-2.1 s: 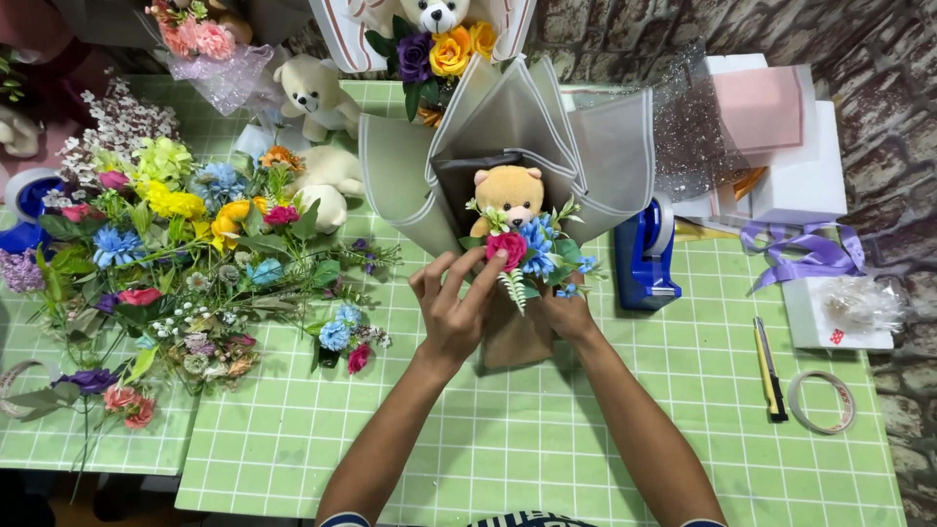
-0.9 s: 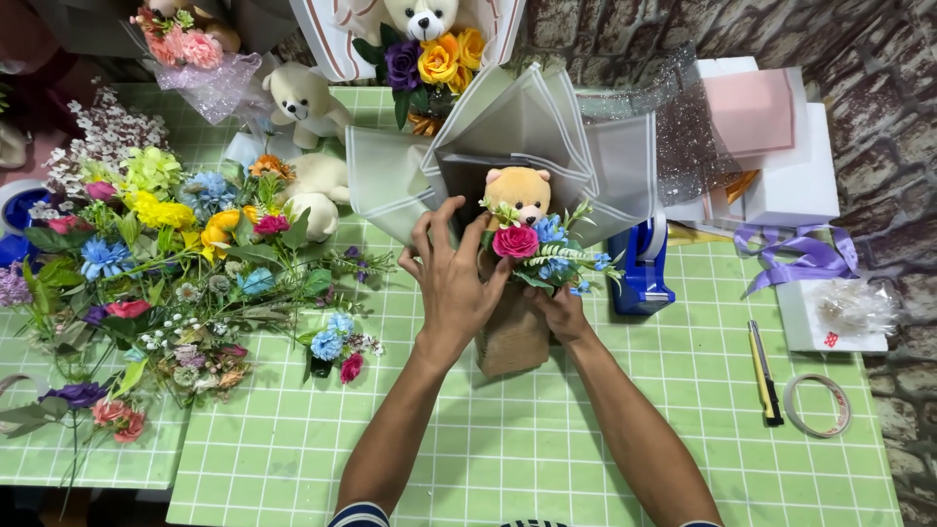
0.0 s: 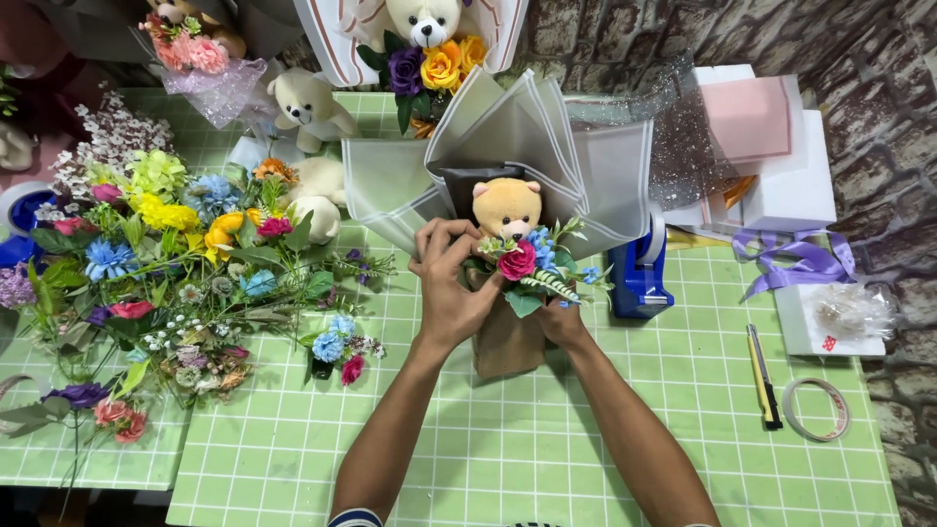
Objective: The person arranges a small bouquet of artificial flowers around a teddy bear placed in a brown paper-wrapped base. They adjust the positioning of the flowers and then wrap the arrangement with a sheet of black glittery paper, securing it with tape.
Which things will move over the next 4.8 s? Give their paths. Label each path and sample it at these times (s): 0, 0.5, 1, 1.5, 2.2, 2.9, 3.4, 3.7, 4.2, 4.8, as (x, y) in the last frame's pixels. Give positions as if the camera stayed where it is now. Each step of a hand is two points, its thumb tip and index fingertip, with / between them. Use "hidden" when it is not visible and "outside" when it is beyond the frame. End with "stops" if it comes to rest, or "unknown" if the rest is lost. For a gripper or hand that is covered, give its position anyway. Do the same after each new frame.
teddy bear bouquet with brown base: (511, 246) (508, 247) (511, 244) (479, 233) (502, 246) (516, 254) (539, 236) (539, 232) (497, 202) (527, 241)
left hand: (507, 264)/(486, 263) (490, 263)/(465, 259) (495, 309)/(417, 280) (496, 304)/(474, 254) (510, 327)/(496, 271) (378, 257)/(441, 190) (524, 328)/(483, 276) (529, 327)/(488, 278) (498, 298)/(463, 255) (519, 331)/(483, 281)
right hand: (542, 300)/(540, 294) (550, 306)/(549, 305) (511, 292)/(517, 297) (510, 300)/(503, 253) (609, 303)/(590, 240) (500, 310)/(514, 294) (522, 293)/(531, 259) (521, 288)/(536, 249) (510, 306)/(547, 222) (527, 326)/(560, 276)

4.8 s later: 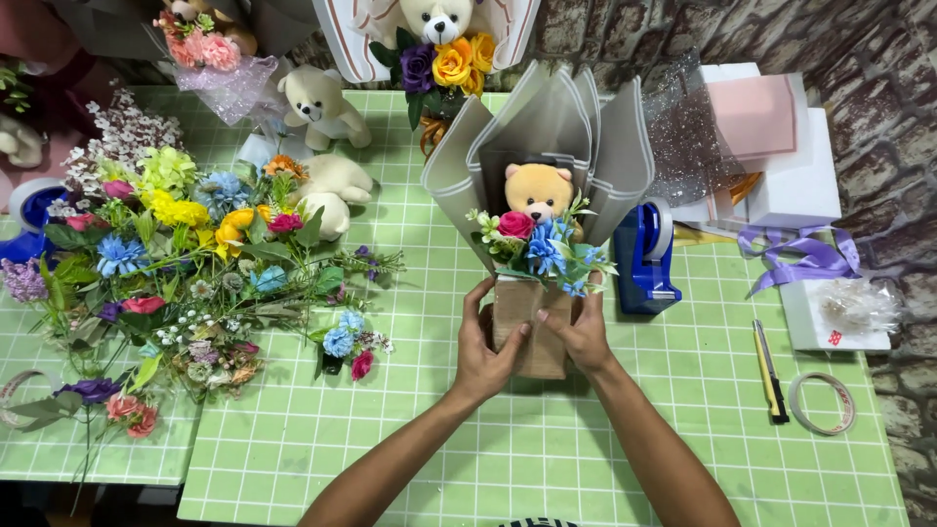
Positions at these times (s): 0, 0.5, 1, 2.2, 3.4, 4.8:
teddy bear bouquet with brown base: (537, 234) (522, 250) (514, 256) (503, 226) (505, 213) (505, 213)
black glittery mesh sheet: (679, 139) (679, 139) (679, 139) (679, 139) (760, 205) (580, 411)
left hand: (529, 324)/(493, 275) (530, 338)/(507, 291) (530, 348)/(510, 308) (529, 317)/(470, 240) (534, 323)/(524, 286) (537, 346)/(551, 335)
right hand: (535, 320)/(568, 271) (531, 316)/(536, 292) (514, 318)/(524, 287) (754, 104)/(762, 99) (807, 202)/(828, 159) (593, 380)/(594, 347)

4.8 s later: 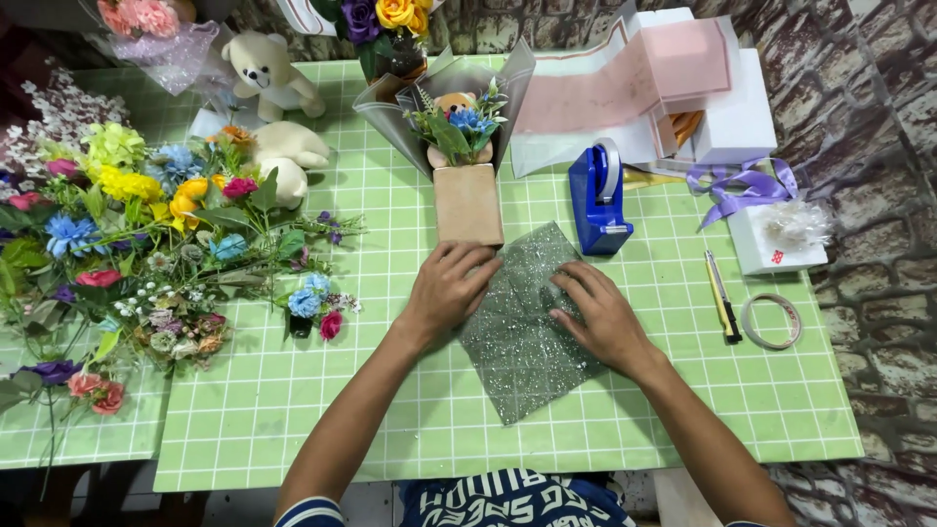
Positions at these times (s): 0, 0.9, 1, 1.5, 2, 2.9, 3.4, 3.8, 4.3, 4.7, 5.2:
black glittery mesh sheet: (530, 322) (523, 331) (525, 328) (526, 317) (522, 300) (520, 300) (519, 301) (509, 302) (518, 301) stops
left hand: (492, 277)/(505, 265) (484, 402)/(499, 358) (490, 365)/(495, 355) (474, 344)/(485, 338) (474, 306)/(462, 310) (473, 304)/(456, 307) (468, 304)/(453, 312) (470, 305)/(455, 312) (511, 261)/(510, 250) (516, 258)/(513, 251) (522, 298)/(532, 260)
right hand: (551, 309)/(549, 277) (554, 404)/(543, 340) (564, 420)/(539, 343) (592, 339)/(568, 332) (574, 297)/(576, 308) (580, 301)/(587, 302) (574, 304)/(583, 285) (507, 307)/(503, 279) (510, 306)/(508, 285) (512, 306)/(512, 288) (516, 305)/(511, 276)

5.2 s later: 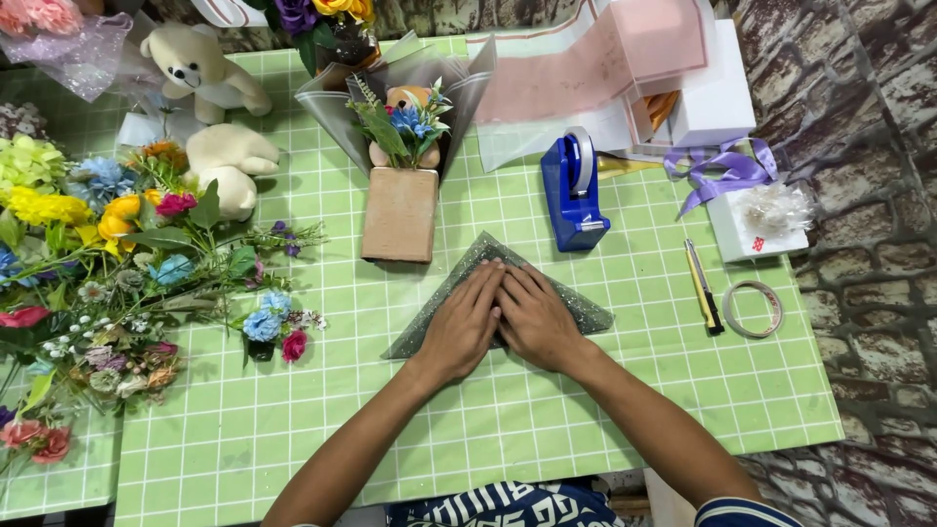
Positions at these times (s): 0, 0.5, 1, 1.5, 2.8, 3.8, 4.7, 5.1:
left hand: (497, 308)/(506, 267) (503, 317)/(498, 270) (504, 318)/(506, 266) (503, 311)/(483, 262) (477, 249)/(473, 256) (467, 253)/(468, 252) (516, 310)/(504, 257) (523, 323)/(503, 257)
right hand: (492, 314)/(485, 283) (520, 287)/(528, 256) (521, 287)/(519, 267) (517, 290)/(522, 264) (502, 301)/(499, 287) (505, 298)/(490, 285) (524, 286)/(504, 282) (564, 247)/(559, 244)

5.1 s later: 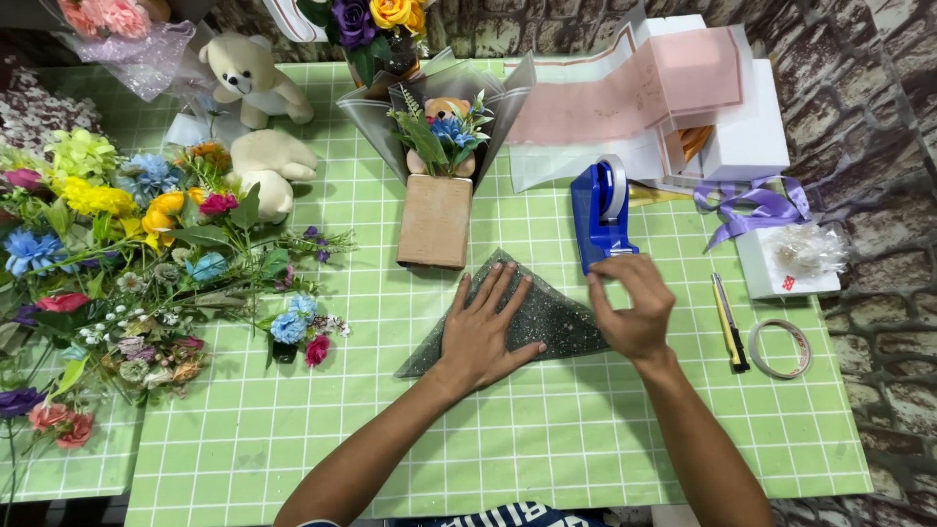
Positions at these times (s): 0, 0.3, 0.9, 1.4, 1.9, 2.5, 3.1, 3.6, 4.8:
black glittery mesh sheet: (523, 321) (521, 321) (520, 320) (505, 315) (504, 313) (503, 312) (498, 308) (493, 310) (503, 301)
left hand: (547, 348)/(529, 279) (549, 351)/(530, 279) (528, 331)/(516, 280) (517, 347)/(505, 288) (509, 352)/(501, 289) (514, 355)/(509, 321) (514, 359)/(503, 332) (458, 362)/(485, 340) (511, 334)/(509, 310)
right hand: (593, 274)/(588, 271) (630, 236)/(633, 223) (564, 346)/(548, 331) (538, 320)/(529, 320) (514, 281)/(518, 289) (515, 284)/(522, 282) (503, 289)/(508, 287) stops

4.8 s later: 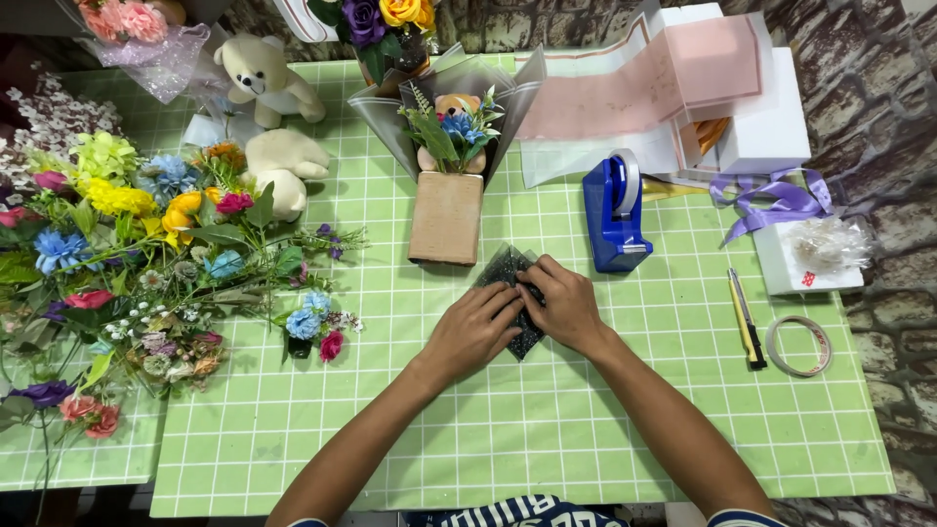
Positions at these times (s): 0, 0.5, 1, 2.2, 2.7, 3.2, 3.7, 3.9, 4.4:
left hand: (523, 330)/(521, 306) (529, 343)/(524, 305) (531, 340)/(528, 296) (533, 328)/(531, 284) (532, 324)/(523, 284) (536, 332)/(522, 294) (536, 328)/(519, 291) (534, 330)/(527, 294) (534, 332)/(531, 296)
right hand: (519, 287)/(521, 282) (535, 334)/(527, 308) (536, 328)/(530, 300) (537, 316)/(531, 288) (538, 317)/(526, 289) (538, 263)/(544, 232) (531, 248)/(530, 245) (532, 248)/(532, 245) (547, 325)/(533, 288)

